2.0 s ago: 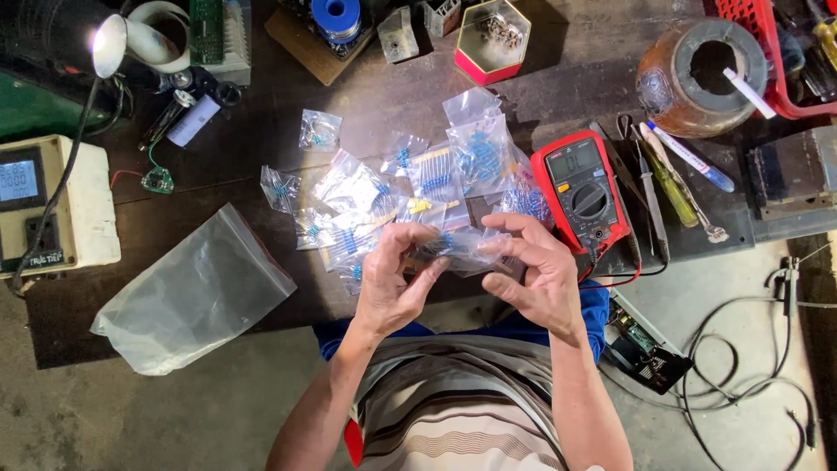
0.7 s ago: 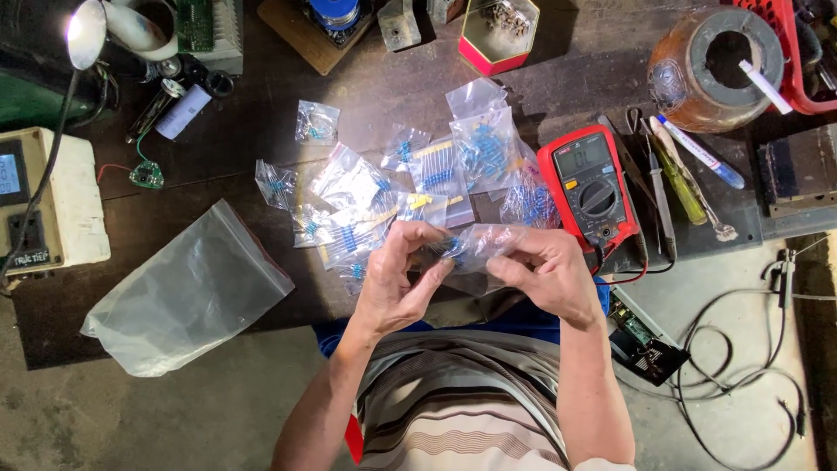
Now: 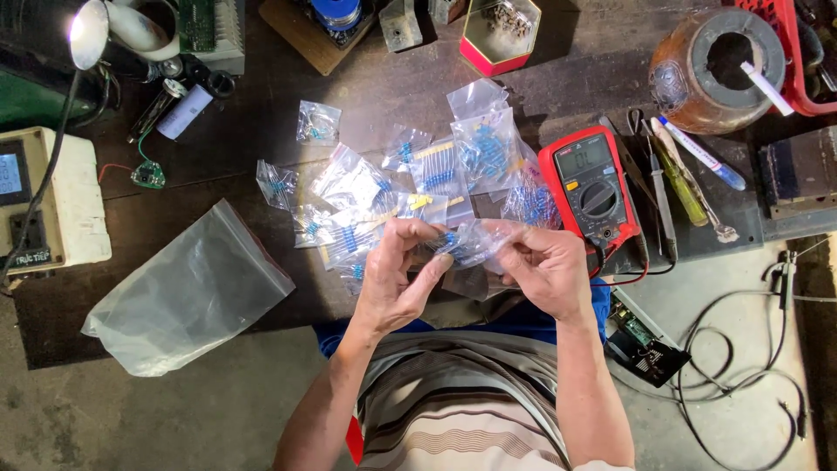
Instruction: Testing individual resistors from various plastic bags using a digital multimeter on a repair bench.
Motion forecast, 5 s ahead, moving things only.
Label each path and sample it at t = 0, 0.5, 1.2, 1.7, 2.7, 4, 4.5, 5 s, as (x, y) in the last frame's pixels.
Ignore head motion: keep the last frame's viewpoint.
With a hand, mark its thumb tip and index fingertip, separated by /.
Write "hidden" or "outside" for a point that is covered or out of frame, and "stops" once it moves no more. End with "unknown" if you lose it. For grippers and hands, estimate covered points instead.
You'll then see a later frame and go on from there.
right hand: (498, 246)/(487, 238) (500, 240)/(489, 249) (502, 240)/(489, 234) (484, 253)/(487, 240) (494, 240)/(494, 241) (489, 241)/(489, 245) (519, 224)/(511, 232) (542, 218)/(526, 220)

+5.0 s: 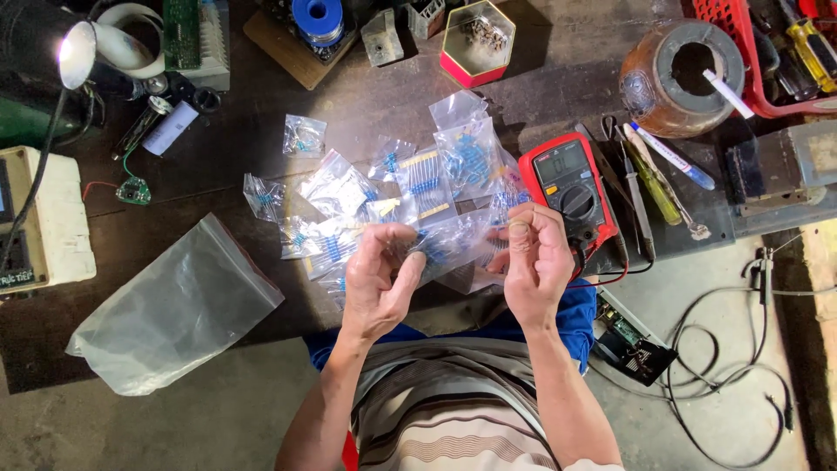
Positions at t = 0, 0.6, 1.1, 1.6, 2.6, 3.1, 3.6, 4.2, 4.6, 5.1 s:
crumpled clear bag of blue resistors: (449, 243) (350, 215) (344, 265) (345, 273) (339, 277) (342, 277) (346, 281) (342, 283) (342, 288) (346, 274)
resistor bag with red zip line: (337, 187) (355, 160) (349, 166) stops
small clear packet of resistors: (298, 238) (235, 238) stops
left hand: (419, 256)/(413, 237) (329, 221)/(321, 201) (313, 261)/(301, 237) (316, 274)/(303, 251) (322, 278)/(315, 267) (325, 278)/(317, 268) (318, 277)/(312, 258) (325, 279)/(325, 266) (319, 276)/(323, 268) (346, 286)/(338, 256)
right hand: (523, 223)/(508, 225) (502, 221)/(492, 228) (422, 254)/(427, 255) (388, 267)/(377, 263) (368, 272)/(353, 274) (358, 278)/(358, 264) (362, 274)/(360, 266) (355, 268)/(352, 255) (358, 277)/(353, 262) (377, 266)/(371, 256)

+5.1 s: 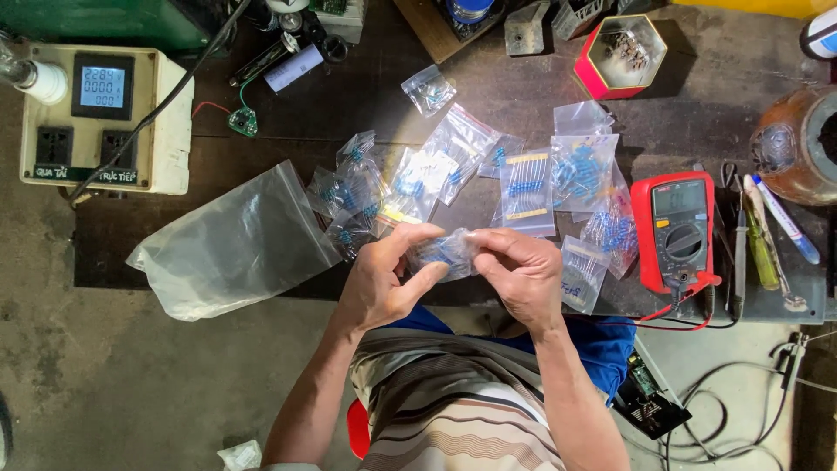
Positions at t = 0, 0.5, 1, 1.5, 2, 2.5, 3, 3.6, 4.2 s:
left hand: (442, 266)/(444, 234) (435, 259)/(440, 249) (431, 254)/(436, 251) (428, 251)/(432, 250) (432, 255)/(435, 248) (424, 252)/(424, 248) (429, 254)/(430, 250) stops
right hand: (472, 253)/(470, 242) (450, 261)/(452, 246) (451, 259)/(447, 250) (462, 251)/(460, 250) (442, 270)/(451, 244) (488, 255)/(461, 249) (458, 256)/(453, 246) (451, 253)/(449, 252) (449, 260)/(449, 254)

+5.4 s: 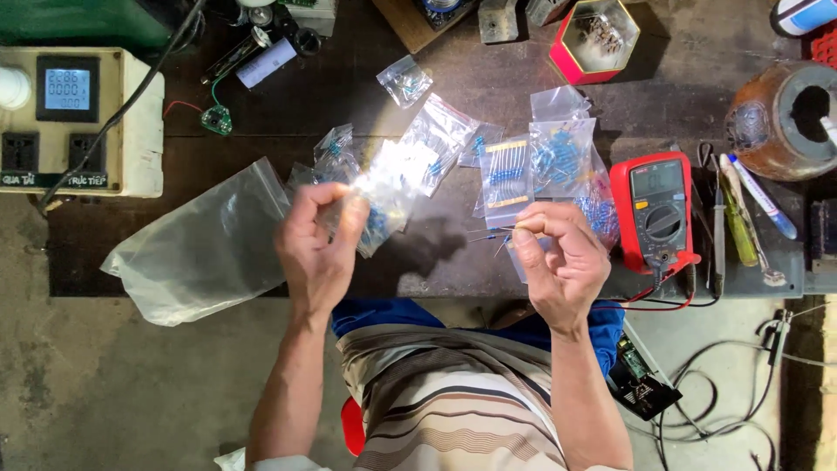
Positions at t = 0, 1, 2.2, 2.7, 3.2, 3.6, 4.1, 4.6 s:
crumpled clear bag of blue resistors: (375, 209) (351, 152) stops
pair of red and black multimeter probes: (712, 220) (712, 220) (626, 330) (511, 322) (519, 309) (543, 311) (532, 313) (506, 316)
single blue resistor: hidden hidden hidden (480, 284) (478, 293) (491, 310) (492, 294) (494, 286)
left hand: (359, 200)/(352, 191) (498, 275)/(502, 266) (465, 273)/(469, 253) (464, 295)/(470, 281) (467, 302)/(474, 287) (485, 311)/(491, 306) (478, 298)/(484, 300) (482, 292)/(492, 296)
right hand: (518, 228)/(519, 229) (701, 266)/(741, 228) (597, 345)/(585, 353) (482, 315)/(493, 286) (485, 293)/(481, 294) (497, 305)/(493, 305) (503, 313)/(534, 291) (497, 322)/(497, 311)

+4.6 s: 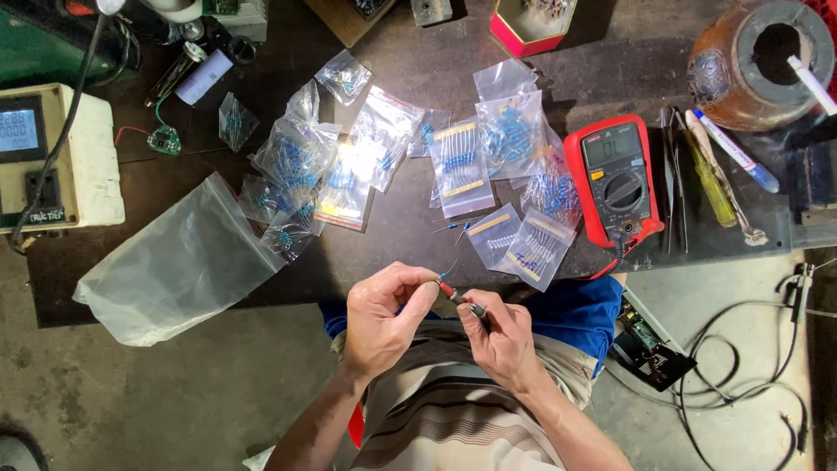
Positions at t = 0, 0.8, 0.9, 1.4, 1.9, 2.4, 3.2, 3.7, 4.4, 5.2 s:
pair of red and black multimeter probes: (467, 305) (465, 302) (464, 301) (461, 306) (461, 304) (458, 302) (483, 302) (501, 290) (514, 294) (480, 304)
single blue resistor: (441, 277) (441, 283) (445, 284) (447, 287) (444, 286) (445, 284) (422, 254) (408, 236) stops
single blue resistor: (467, 226) (467, 226) (467, 226) (467, 226) (467, 226) (467, 226) (461, 242) (458, 253) (452, 268) (444, 286)
left hand: (433, 284)/(443, 287) (429, 281)/(434, 297) (432, 283)/(435, 295) (442, 285)/(441, 295) (442, 283)/(439, 295) (443, 281)/(442, 295) (463, 238)/(462, 229) (450, 262)/(456, 260) (442, 256)/(442, 259) (437, 295)/(447, 292)
right hand: (462, 311)/(464, 300) (478, 307)/(472, 279) (470, 310)/(466, 278) (465, 304)/(451, 285) (470, 299)/(449, 283) (471, 297)/(451, 282) (468, 311)/(475, 303) (486, 294)/(490, 299) (498, 295)/(493, 291) (454, 303)/(455, 288)

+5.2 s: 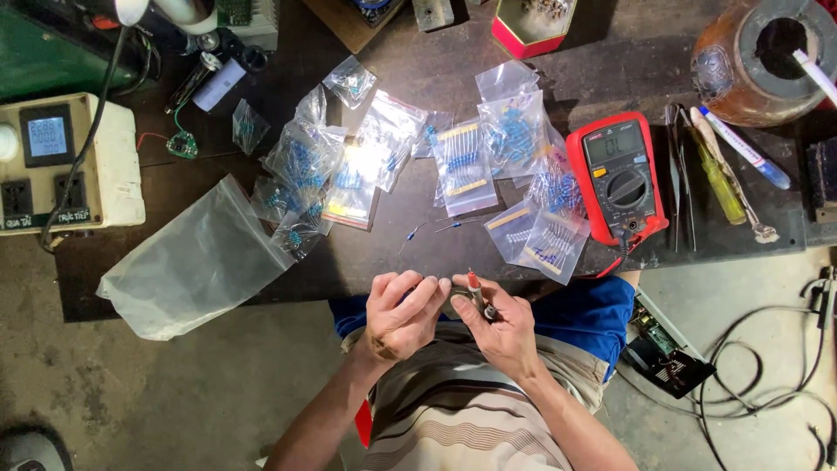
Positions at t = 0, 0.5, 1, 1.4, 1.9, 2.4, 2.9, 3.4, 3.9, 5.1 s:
pair of red and black multimeter probes: (483, 301) (489, 300) (480, 313) (473, 314) (460, 312) (459, 310) (462, 315) (460, 315) (452, 308) (498, 304)
single blue resistor: (449, 284) (454, 303) (459, 290) (461, 287) (454, 288) (453, 286) (450, 286) (449, 286) (438, 268) (419, 235)
left hand: (440, 291)/(449, 288) (442, 306)/(449, 305) (442, 295)/(452, 299) (443, 293)/(451, 298) (438, 286)/(441, 297) (442, 284)/(442, 298) (442, 287)/(443, 300) (441, 288)/(443, 299) (423, 272)/(431, 277) (472, 255)/(464, 238)
right hand: (457, 299)/(458, 284) (457, 298)/(457, 306) (472, 318)/(471, 301) (466, 318)/(465, 300) (449, 322)/(455, 296) (469, 303)/(460, 286) (471, 301)/(456, 290) (471, 299)/(456, 290) (458, 323)/(451, 327) (486, 312)/(476, 305)

